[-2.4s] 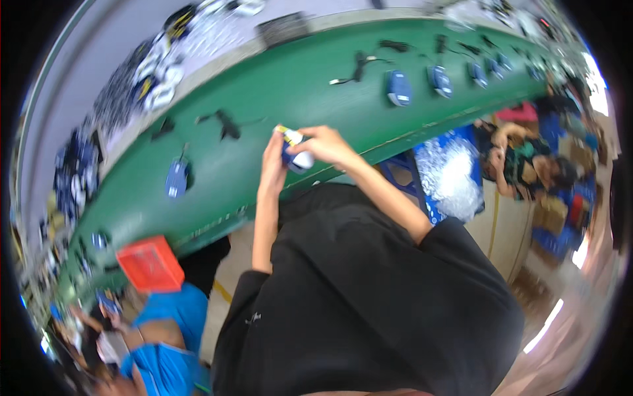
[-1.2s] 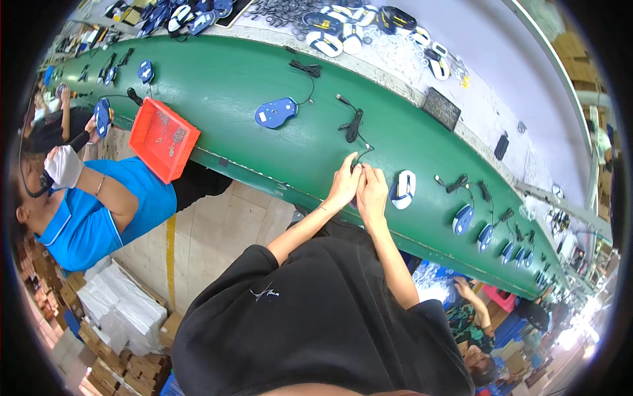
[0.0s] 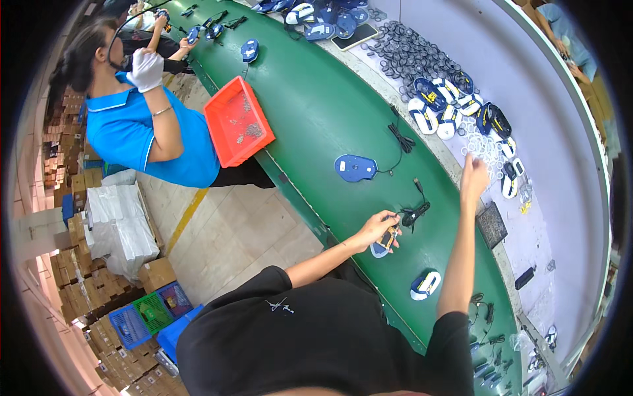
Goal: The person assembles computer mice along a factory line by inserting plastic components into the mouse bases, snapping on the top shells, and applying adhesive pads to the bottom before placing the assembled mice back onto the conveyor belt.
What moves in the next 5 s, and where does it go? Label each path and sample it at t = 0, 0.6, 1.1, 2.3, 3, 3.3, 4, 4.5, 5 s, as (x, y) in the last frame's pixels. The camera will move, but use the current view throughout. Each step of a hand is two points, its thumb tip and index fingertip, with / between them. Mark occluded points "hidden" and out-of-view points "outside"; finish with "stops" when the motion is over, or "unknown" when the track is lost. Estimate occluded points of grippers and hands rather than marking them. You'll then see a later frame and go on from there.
blue wired mouse base: (384, 239) (382, 253) (390, 243) (381, 258) (376, 244) (380, 247) (386, 255) (394, 253) (413, 231)
white and blue mouse top shell: (425, 284) (425, 284) (425, 284) (425, 284) (425, 274) (390, 245) hidden hidden hidden
small white plastic wheel ring: hidden (413, 256) (414, 228) (395, 251) (386, 229) hidden hidden hidden hidden
left hand: (397, 217)/(398, 218) (398, 231)/(403, 229) (399, 222)/(404, 222) (391, 243)/(399, 235) (385, 231)/(395, 222) (383, 218)/(402, 228) (400, 242)/(403, 236) (405, 232)/(416, 227) (426, 222)/(434, 211)
right hand: (467, 156)/(471, 163) (416, 265)/(417, 255) (410, 230)/(421, 225) (396, 259)/(401, 255) (421, 274)/(438, 271) (377, 256)/(397, 242) (387, 266)/(401, 253) (396, 265)/(409, 264) (432, 246)/(435, 247)

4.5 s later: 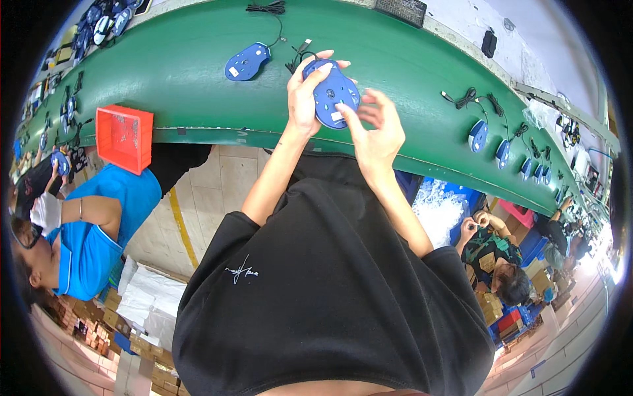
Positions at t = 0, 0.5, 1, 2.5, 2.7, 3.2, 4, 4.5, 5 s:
blue wired mouse base: (332, 95) (340, 55) (341, 29) (329, 35) (326, 30) (319, 33) (370, 75) (431, 120) (438, 119)
blue wired mouse base: (247, 62) (247, 62) (247, 62) (247, 62) (247, 62) (247, 62) (247, 62) (263, 62) (267, 106)
left hand: (324, 66)/(334, 55) (341, 43)/(344, 31) (314, 5)/(346, 11) (322, 19)/(329, 19) (313, 9)/(327, 14) (292, 12)/(325, 19) (340, 59)/(347, 63) (271, 74)/(255, 49) (260, 87)/(284, 83)
right hand: (344, 105)/(359, 95) (370, 62)/(375, 60) (367, 17)/(378, 7) (375, 16)/(377, 16) (392, 10)/(394, 8) (314, 48)/(344, 30) (382, 86)/(379, 82) (424, 126)/(426, 127) (338, 112)/(344, 108)

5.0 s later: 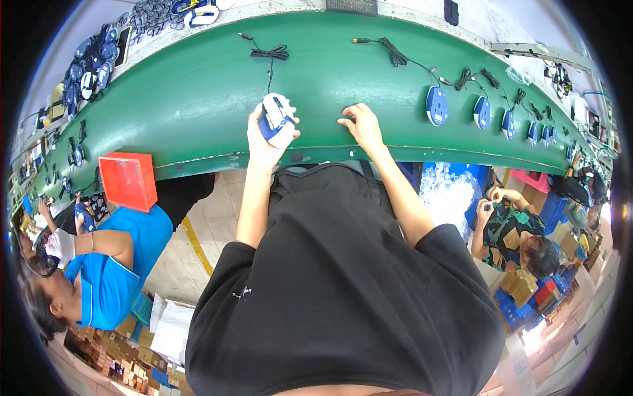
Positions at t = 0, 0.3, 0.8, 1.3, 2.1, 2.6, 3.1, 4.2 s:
blue wired mouse base: (273, 124) (265, 135) (266, 138) (277, 123) (292, 106) (292, 115) (271, 111) (256, 95)
white and blue mouse top shell: (278, 119) (268, 131) (270, 134) (282, 116) (361, 99) (351, 90) stops
left hand: (261, 108)/(284, 100) (251, 118)/(274, 110) (254, 121)/(274, 115) (261, 107)/(288, 98) (289, 83)/(299, 81) (288, 90)/(294, 89) (264, 92)/(272, 91) (251, 79)/(267, 70)
right hand: (342, 119)/(347, 114) (341, 119)/(343, 117) (337, 104)/(341, 101) (350, 1)/outside (355, 100)/(368, 86) (293, 95)/(291, 91) (285, 56)/(287, 59) (282, 47)/(279, 40)

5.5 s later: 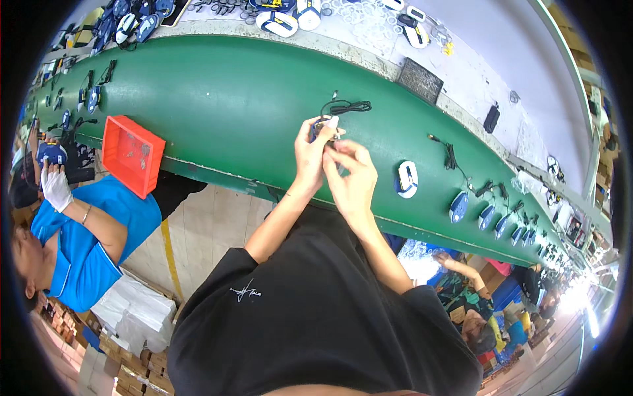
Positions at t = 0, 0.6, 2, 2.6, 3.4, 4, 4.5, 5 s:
blue wired mouse base: (324, 141) (288, 128) (334, 193) (354, 151) (322, 147) (363, 134) (371, 134) (376, 104)
white and blue mouse top shell: (405, 179) (405, 179) (342, 170) hidden hidden hidden hidden hidden
small white plastic wheel ring: (331, 125) (296, 128) hidden hidden hidden hidden hidden hidden
left hand: (331, 121)/(330, 118) (300, 130)/(298, 120) (316, 128)/(341, 131) (344, 110)/(355, 103) (299, 120)/(308, 118) (352, 121)/(351, 102) (361, 116)/(362, 106) (368, 89)/(368, 87)
right hand: (331, 157)/(332, 147) (331, 18)/(330, 12) (330, 169)/(345, 145) (362, 141)/(373, 125) (363, 137)/(367, 138) (360, 105)/(361, 100) (367, 108)/(368, 102) (385, 90)/(386, 85)

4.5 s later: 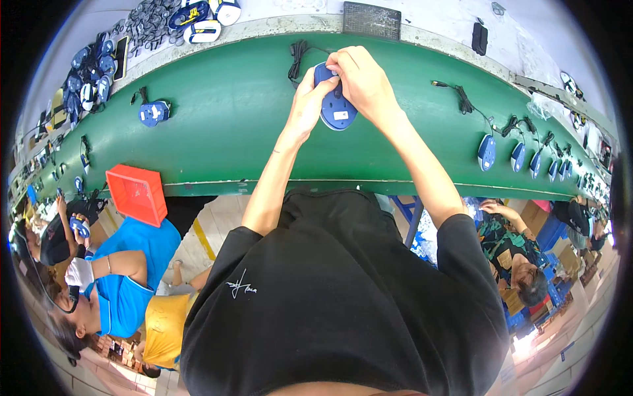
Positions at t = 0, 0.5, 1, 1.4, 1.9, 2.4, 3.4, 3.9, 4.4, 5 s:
blue wired mouse base: (335, 98) (338, 64) (325, 63) (320, 66) (295, 69) (294, 94) (355, 134) (442, 133) (445, 144) (445, 144)
blue wired mouse base: (154, 113) (154, 113) (154, 113) (154, 113) (154, 113) (154, 113) (154, 113) (167, 105) (255, 129) (285, 147)
left hand: (335, 80)/(336, 68) (336, 49)/(338, 46) (313, 46)/(322, 43) (321, 49)/(324, 44) (289, 54)/(295, 44) (282, 77)/(291, 58) (309, 123)/(315, 103) (177, 104)/(172, 86) (260, 106)/(258, 105) (279, 93)/(307, 98)
right hand: (337, 69)/(335, 63) (355, 43)/(353, 38) (353, 35)/(353, 29) (326, 72)/(326, 67) (365, 16)/(368, 15) (297, 115)/(323, 71) (379, 137)/(373, 129) (439, 139)/(436, 140) (295, 135)/(305, 111) (303, 116)/(310, 108)

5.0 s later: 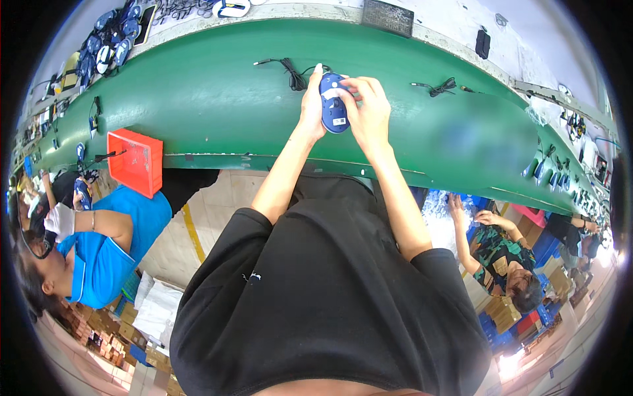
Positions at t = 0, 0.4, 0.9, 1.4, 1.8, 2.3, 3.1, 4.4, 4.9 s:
blue wired mouse base: (334, 102) (349, 88) (352, 38) (351, 36) (337, 77) (307, 125) (319, 118) (298, 113) (282, 110)
white and blue mouse top shell: hidden hidden hidden hidden (334, 79) (307, 123) (317, 118) (375, 114) (375, 114)
left hand: (317, 68)/(343, 77) (348, 84)/(353, 73) (342, 34)/(354, 29) (334, 22)/(358, 26) (303, 47)/(341, 47) (295, 95)/(311, 94) (301, 92)/(323, 93) (305, 96)/(301, 87) (296, 93)/(305, 94)
right hand: (343, 88)/(350, 82) (351, 70)/(353, 65) (396, 26)/(398, 23) (361, 51)/(373, 42) (332, 103)/(354, 73) (431, 112)/(457, 111) (417, 120)/(438, 117) (315, 95)/(317, 97) outside

